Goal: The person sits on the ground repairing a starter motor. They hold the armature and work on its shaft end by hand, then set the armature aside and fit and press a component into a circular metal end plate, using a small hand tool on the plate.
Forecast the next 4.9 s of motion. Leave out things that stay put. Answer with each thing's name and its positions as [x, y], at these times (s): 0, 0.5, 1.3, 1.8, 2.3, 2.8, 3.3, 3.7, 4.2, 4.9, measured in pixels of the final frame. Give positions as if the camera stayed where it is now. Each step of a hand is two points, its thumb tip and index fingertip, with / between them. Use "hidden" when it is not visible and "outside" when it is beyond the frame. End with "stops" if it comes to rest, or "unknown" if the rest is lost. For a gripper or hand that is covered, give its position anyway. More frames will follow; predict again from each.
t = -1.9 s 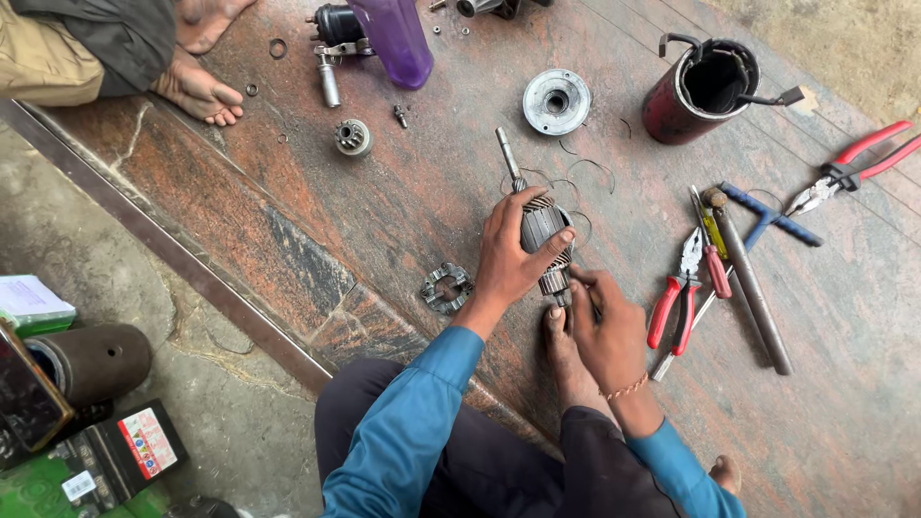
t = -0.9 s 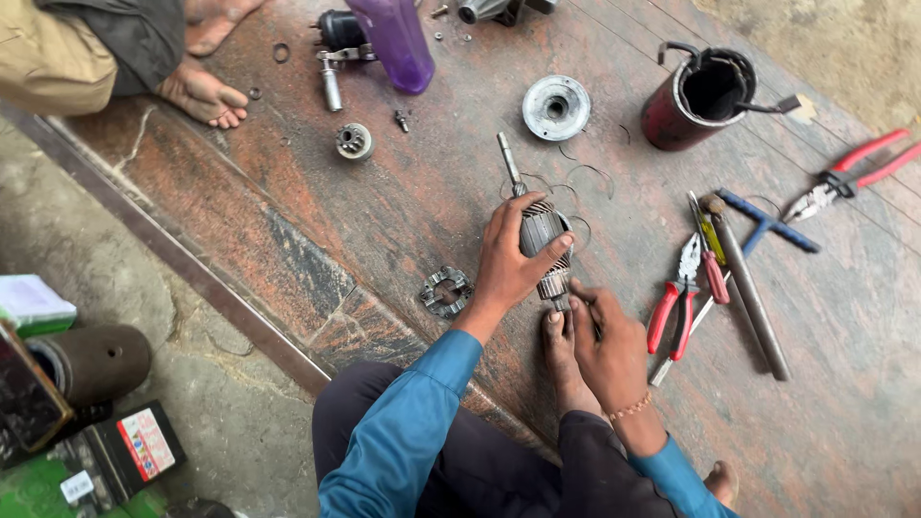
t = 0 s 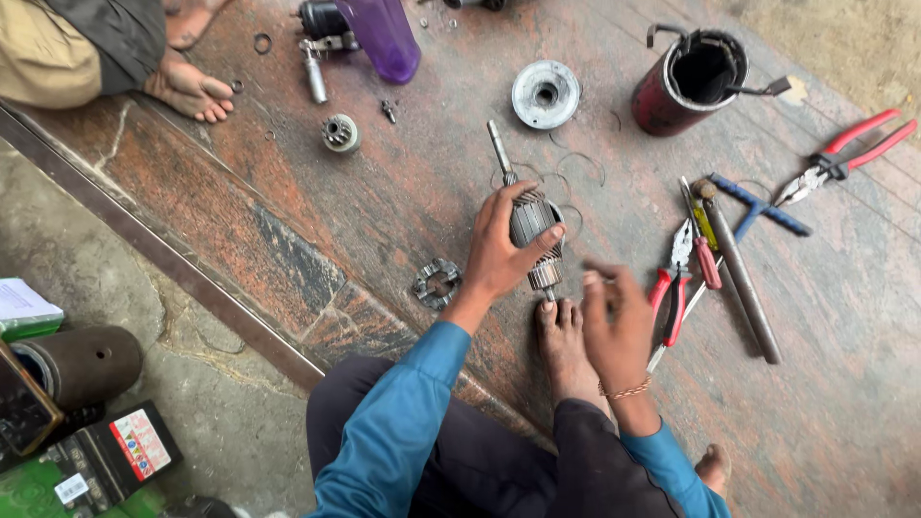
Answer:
starter motor armature: [532, 223] [545, 220] [533, 217] [531, 216] [519, 213] [501, 207] [489, 203] [483, 202] [491, 200] [495, 196]
small hacksaw blade piece: [593, 279] [601, 276] [582, 276] [566, 283] [555, 278] [535, 269] [535, 269] [534, 268] [534, 268] [527, 257]
left hand: [562, 233]/[532, 186] [569, 214]/[548, 181] [545, 215]/[535, 182] [552, 219]/[532, 177] [541, 212]/[522, 175] [523, 207]/[507, 171] [509, 203]/[493, 168] [503, 201]/[486, 165] [510, 199]/[496, 163] [514, 193]/[498, 157]
right hand: [587, 275]/[587, 262] [624, 277]/[599, 261] [583, 284]/[586, 275] [560, 285]/[573, 280] [550, 284]/[558, 277] [530, 277]/[539, 270] [512, 276]/[521, 265] [518, 290]/[530, 281] [535, 281]/[542, 266] [528, 270]/[535, 261]

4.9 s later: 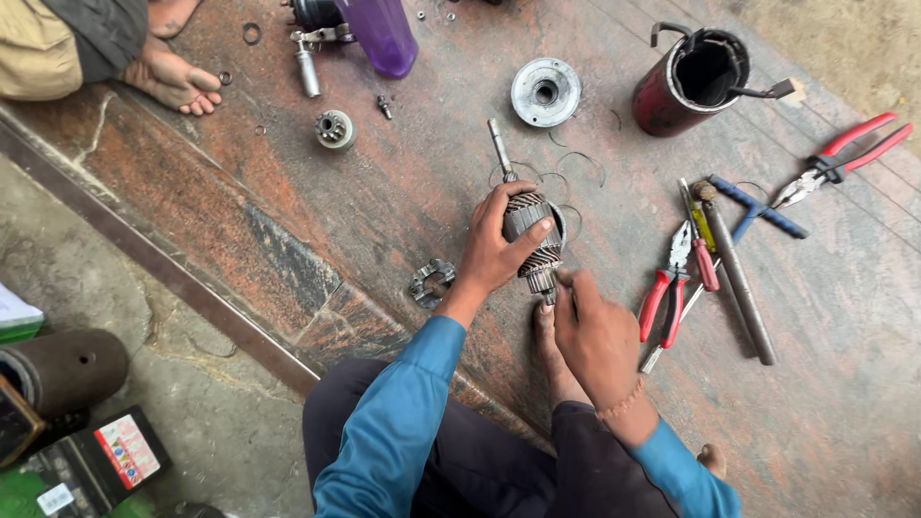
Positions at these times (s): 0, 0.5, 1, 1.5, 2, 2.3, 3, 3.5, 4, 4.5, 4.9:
starter motor armature: [528, 224] [525, 222] [528, 221] [531, 222] [531, 215] [532, 217] [529, 212] [532, 209] [545, 220] [543, 209] [558, 211]
small hacksaw blade piece: [558, 282] [557, 288] [556, 294] [554, 300] [570, 285] [570, 286] [565, 279] [563, 272] [573, 276] [584, 280] [580, 291]
left hand: [549, 224]/[531, 186] [547, 224]/[529, 187] [550, 223]/[532, 187] [553, 219]/[532, 187] [549, 215]/[533, 181] [553, 217]/[537, 184] [550, 213]/[535, 180] [553, 209]/[536, 178] [564, 219]/[546, 187] [563, 209]/[544, 175] [576, 209]/[558, 178]
right hand: [560, 295]/[565, 286] [556, 300]/[568, 295] [563, 297]/[567, 285] [555, 314]/[563, 303] [574, 295]/[576, 284] [578, 295]/[580, 285] [562, 292]/[571, 278] [562, 286]/[569, 273] [572, 294]/[580, 286] [585, 289]/[586, 279] [595, 288]/[597, 277]

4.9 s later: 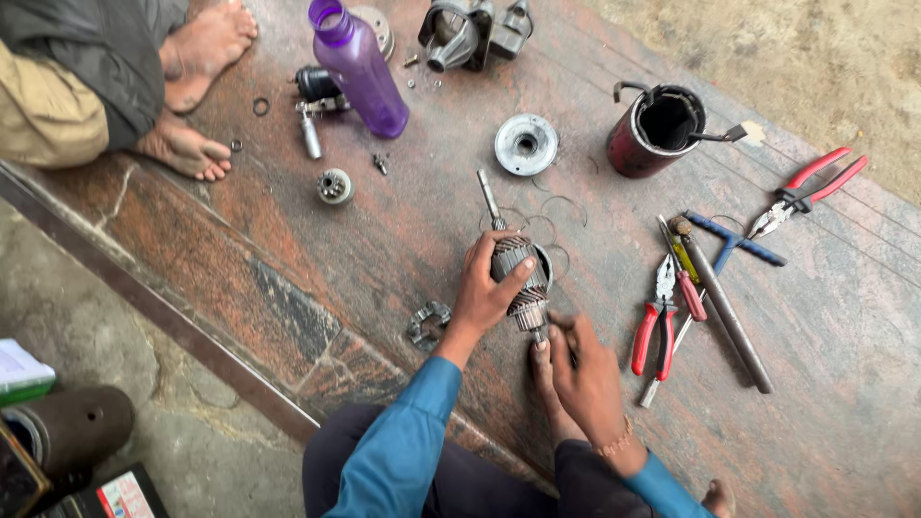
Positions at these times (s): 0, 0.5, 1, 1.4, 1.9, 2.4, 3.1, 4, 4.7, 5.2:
starter motor armature: [517, 265] [531, 265] [519, 270] [518, 268] [525, 264] [516, 270] [507, 267] [497, 265] [503, 268] [505, 269]
small hacksaw blade piece: [543, 338] [540, 352] [537, 365] [540, 356] [581, 344] [558, 334] [547, 340] [531, 332] [543, 333] [540, 335]
left hand: [531, 263]/[516, 235] [546, 260]/[528, 234] [537, 270]/[522, 238] [529, 273]/[522, 238] [546, 273]/[527, 233] [534, 278]/[520, 235] [525, 277]/[514, 237] stops
right hand: [555, 335]/[557, 324] [547, 350]/[556, 341] [544, 358]/[526, 358] [558, 349]/[537, 349] [583, 352]/[581, 339] [563, 345]/[568, 336] [549, 353]/[555, 341] [533, 343]/[536, 337] [550, 344]/[557, 334] [537, 350]/[549, 344]

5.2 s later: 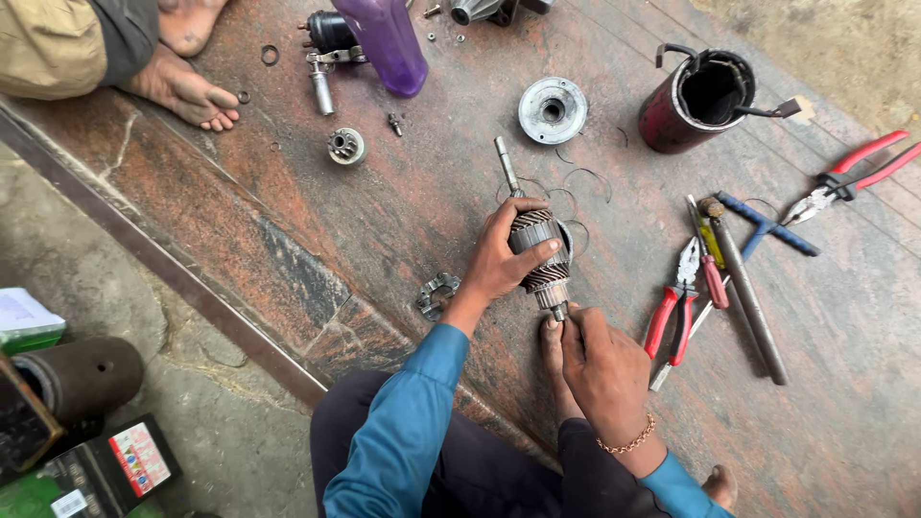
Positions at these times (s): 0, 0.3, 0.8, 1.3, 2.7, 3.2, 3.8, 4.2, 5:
starter motor armature: [537, 240] [537, 234] [527, 232] [524, 236] [512, 228] [531, 234] [534, 239] stops
small hacksaw blade piece: [568, 311] [575, 306] [562, 303] [553, 306] [544, 283] [562, 301] [564, 295] [570, 310] [588, 301]
left hand: [556, 245]/[541, 205] [558, 243]/[543, 202] [545, 241]/[534, 202] [545, 244]/[530, 205] [533, 234]/[519, 196] [552, 240]/[535, 202] [555, 242]/[539, 207] stops
right hand: [564, 326]/[577, 320] [571, 320]/[583, 312] [558, 318]/[569, 306] [547, 318]/[558, 313] [543, 302]/[553, 292] [563, 313]/[573, 304] [565, 312]/[575, 304] [565, 315]/[575, 307] [595, 310]/[596, 299]

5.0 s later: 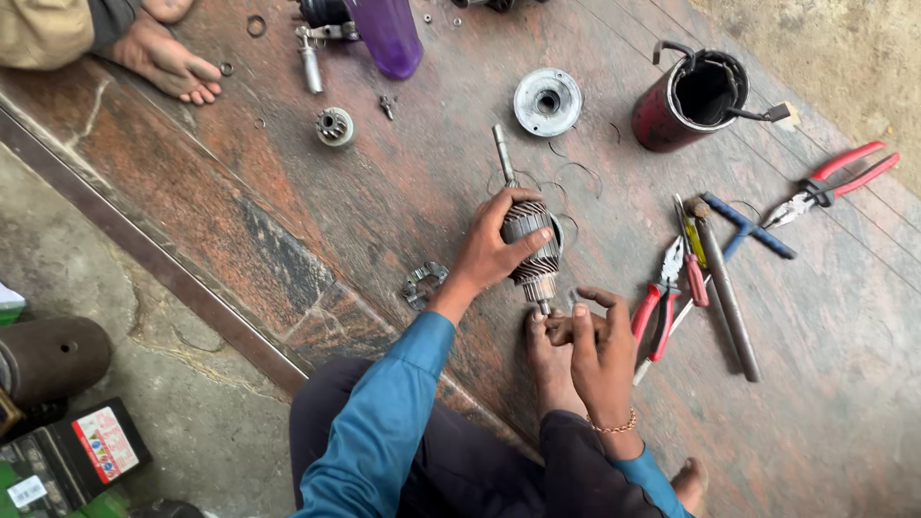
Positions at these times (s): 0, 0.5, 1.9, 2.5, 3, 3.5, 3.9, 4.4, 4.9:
starter motor armature: [528, 232] [523, 227] [518, 218] [506, 216] [507, 216] [507, 219] [504, 217] [509, 213] [515, 211]
small hacksaw blade piece: [576, 299] [571, 289] [555, 292] [535, 288] [535, 285] [536, 289] [531, 281] [536, 283] hidden
left hand: [548, 235]/[536, 199] [545, 232]/[534, 197] [540, 226]/[525, 190] [528, 224]/[512, 188] [528, 222]/[512, 188] [528, 224]/[512, 189] [526, 223]/[511, 188] [530, 219]/[514, 184] [537, 211]/[518, 180]
right hand: [582, 309]/[583, 297] [586, 297]/[579, 288] [552, 302]/[565, 300] [529, 298]/[540, 299] [530, 295]/[541, 298] [531, 298]/[544, 297] [526, 293]/[541, 293] [530, 290]/[546, 290] [538, 292]/[559, 284]

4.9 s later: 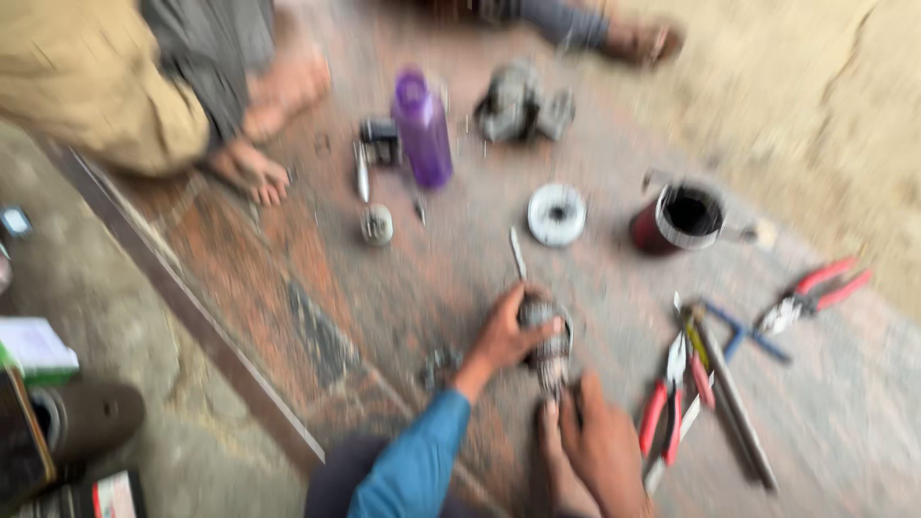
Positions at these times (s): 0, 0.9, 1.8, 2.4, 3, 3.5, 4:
starter motor armature: [541, 325] [505, 334] [537, 333] [552, 335] stops
small hacksaw blade piece: hidden hidden hidden [612, 386] [599, 389] [576, 398] [574, 401]
left hand: [560, 327]/[544, 299] [522, 337]/[509, 305] [554, 335]/[541, 307] [570, 339]/[559, 309] [561, 337]/[551, 305] stops
right hand: [562, 401]/[581, 395] [540, 362]/[556, 352] [559, 404]/[574, 403] [614, 398]/[617, 393] [609, 395]/[604, 390] [584, 407]/[585, 403] [573, 416]/[587, 420]

